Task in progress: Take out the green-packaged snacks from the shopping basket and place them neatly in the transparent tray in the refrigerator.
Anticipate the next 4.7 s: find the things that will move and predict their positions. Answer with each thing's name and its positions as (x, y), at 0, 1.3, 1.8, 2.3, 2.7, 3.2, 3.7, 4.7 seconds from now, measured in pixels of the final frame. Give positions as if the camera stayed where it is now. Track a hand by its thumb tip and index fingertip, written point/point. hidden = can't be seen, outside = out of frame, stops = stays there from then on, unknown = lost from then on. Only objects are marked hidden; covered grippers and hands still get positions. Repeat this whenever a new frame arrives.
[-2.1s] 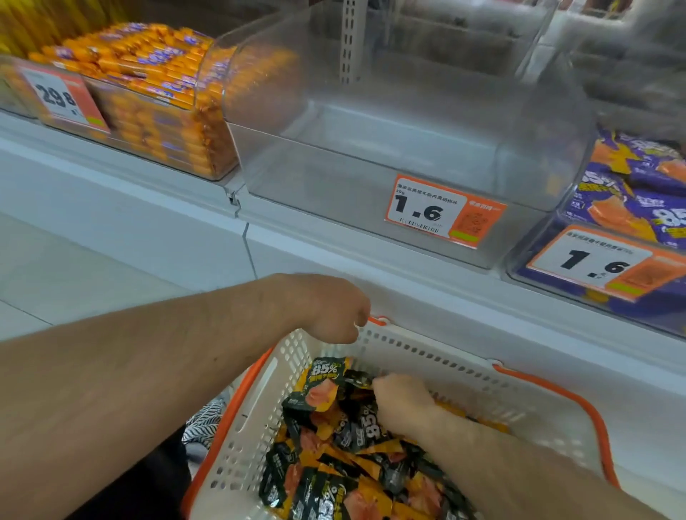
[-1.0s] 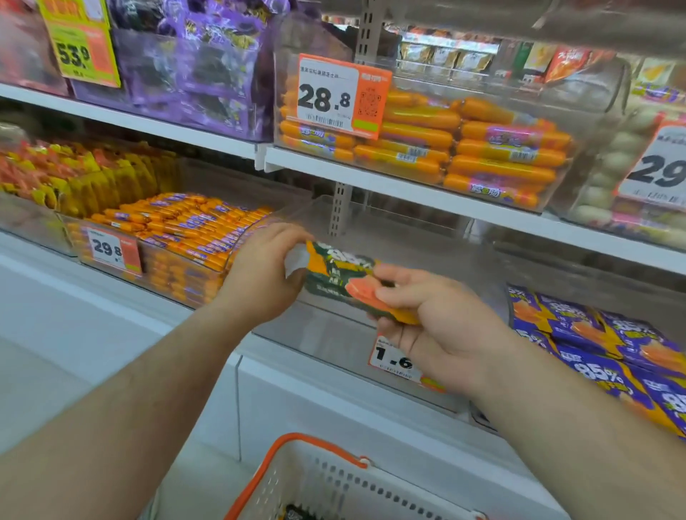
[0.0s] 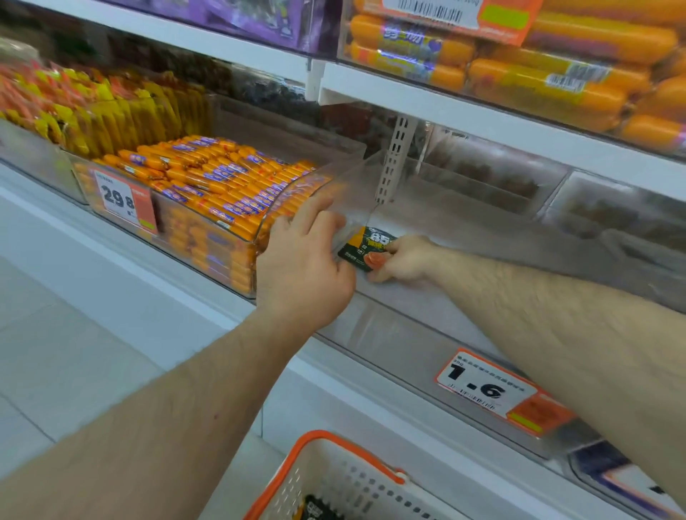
green snack packet: outside outside outside outside (356, 498) (487, 264) (433, 274) (448, 288)
left hand: (337, 260)/(335, 221) outside/(353, 507) (350, 500)/(349, 491) (351, 493)/(347, 479) (337, 426)/(313, 413) (367, 231)/(358, 230) (361, 274)/(358, 266) (388, 499)/(373, 486)
right hand: (361, 276)/(382, 265) outside outside outside (398, 491)/(381, 490) (503, 298)/(508, 271) (429, 306)/(450, 303) (458, 355)/(456, 356)

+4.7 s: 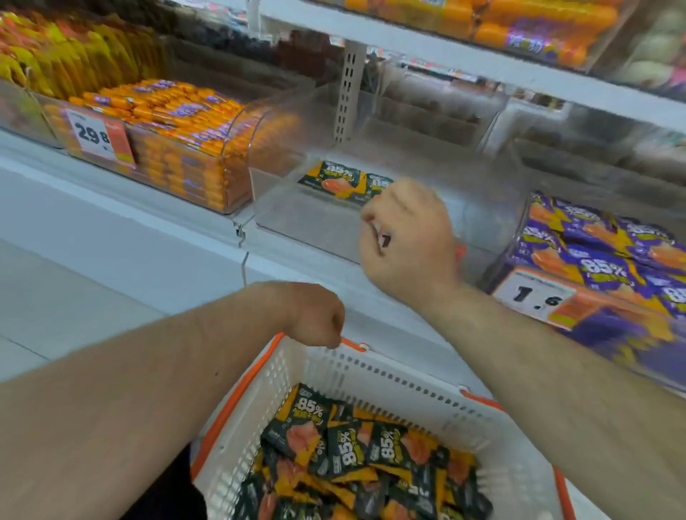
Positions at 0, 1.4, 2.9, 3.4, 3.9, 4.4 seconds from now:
green snack packet: hidden (375, 390) (392, 150) (417, 218) (426, 203) (427, 204)
left hand: (342, 337)/(333, 337) (365, 317)/(355, 315) (353, 145)/(367, 156) (359, 194)/(352, 222) stops
right hand: (375, 216)/(375, 218) (374, 379)/(369, 381) (434, 169)/(424, 156) (422, 254)/(437, 253) (431, 235)/(426, 223) (426, 233)/(423, 208)

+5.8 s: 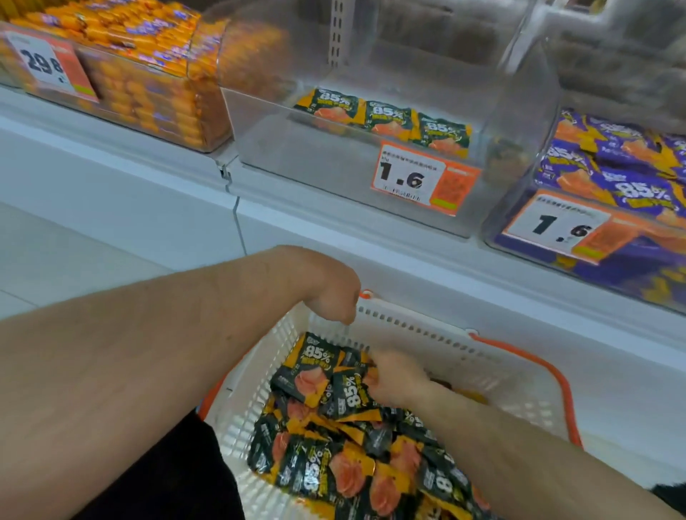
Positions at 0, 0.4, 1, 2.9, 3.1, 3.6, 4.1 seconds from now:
green snack packet: (352, 395) (348, 393) (344, 322) (320, 100) (298, 143) stops
left hand: (352, 311)/(334, 310) (360, 305)/(350, 302) (357, 249)/(342, 237) (291, 120)/(304, 99) (323, 205)/(342, 210) (334, 303)/(335, 305) (341, 297)/(344, 299)
right hand: (369, 383)/(367, 364) (361, 419)/(367, 350) (356, 316)/(373, 316) (332, 108)/(336, 120) (348, 85)/(345, 97) (374, 374)/(368, 374) (359, 418)/(373, 390)

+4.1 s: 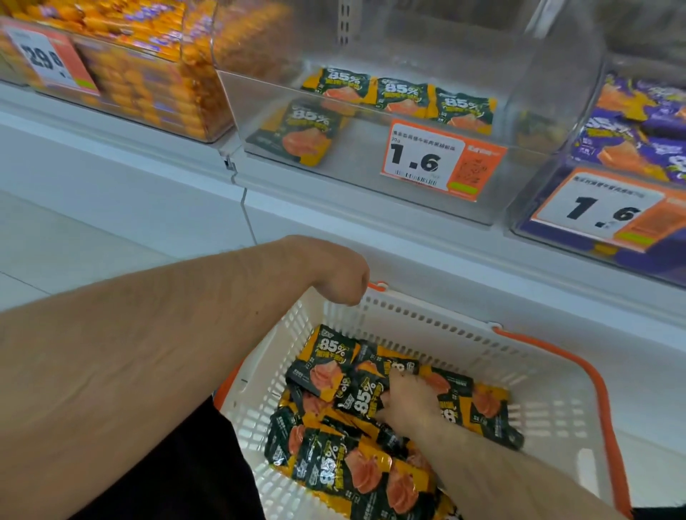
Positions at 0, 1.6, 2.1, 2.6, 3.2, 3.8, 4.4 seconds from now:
green snack packet: (363, 397) (406, 102) (386, 126) (366, 150) stops
green snack packet: (437, 420) (437, 420) (437, 420) (437, 420) (437, 420) (437, 394) (392, 296)
left hand: (353, 291)/(357, 292) (305, 112)/(304, 60) (307, 112)/(301, 65) (306, 127)/(286, 87) (355, 305)/(349, 295) (371, 304)/(368, 298) (388, 344)/(387, 263)
right hand: (377, 412)/(391, 383) (421, 101)/(420, 99) unknown

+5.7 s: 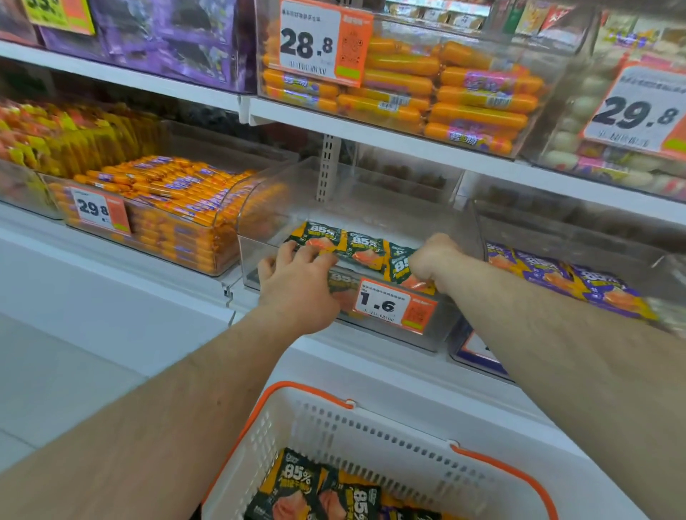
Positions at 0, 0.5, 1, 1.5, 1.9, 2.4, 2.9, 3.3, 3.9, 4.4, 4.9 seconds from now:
green snack packet: (409, 270) (409, 287) (407, 307) (406, 330) stops
green snack packet: hidden hidden hidden hidden hidden (364, 508) (324, 394) (313, 304) (336, 220) (313, 235) (312, 231)
left hand: (341, 287)/(336, 247) (348, 288)/(336, 249) (346, 288)/(344, 253) (347, 405)/(344, 409) (332, 428)/(325, 418) (344, 437)/(338, 424) (330, 402)/(333, 394) (308, 301)/(327, 288) (279, 237)/(288, 252) (279, 236)/(287, 254) (288, 235)/(291, 242)

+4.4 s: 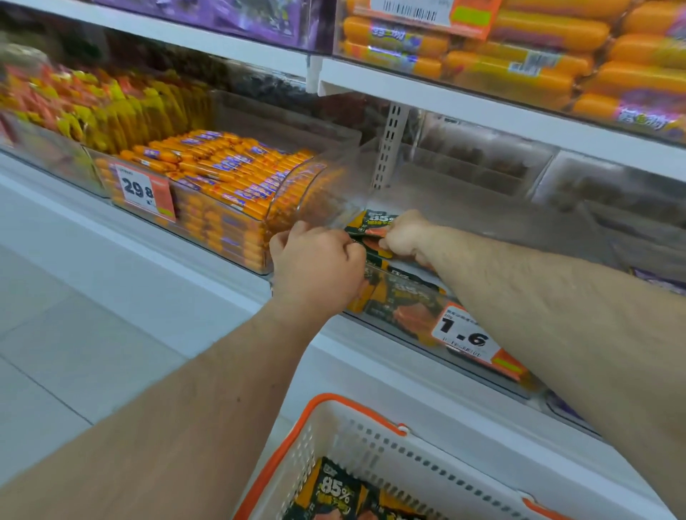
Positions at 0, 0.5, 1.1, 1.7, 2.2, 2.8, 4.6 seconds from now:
green snack packet: outside outside outside outside outside (392, 479) (427, 250)
left hand: (344, 238)/(348, 258) (355, 237)/(354, 243) (409, 443)/(383, 448) (406, 489)/(392, 465) (405, 483)/(395, 467) (359, 438)/(359, 379) (377, 256)/(372, 265)
right hand: (379, 243)/(389, 249) (371, 242)/(388, 240) (438, 301)/(428, 299) outside outside (429, 440)/(406, 435) (423, 282)/(439, 276)

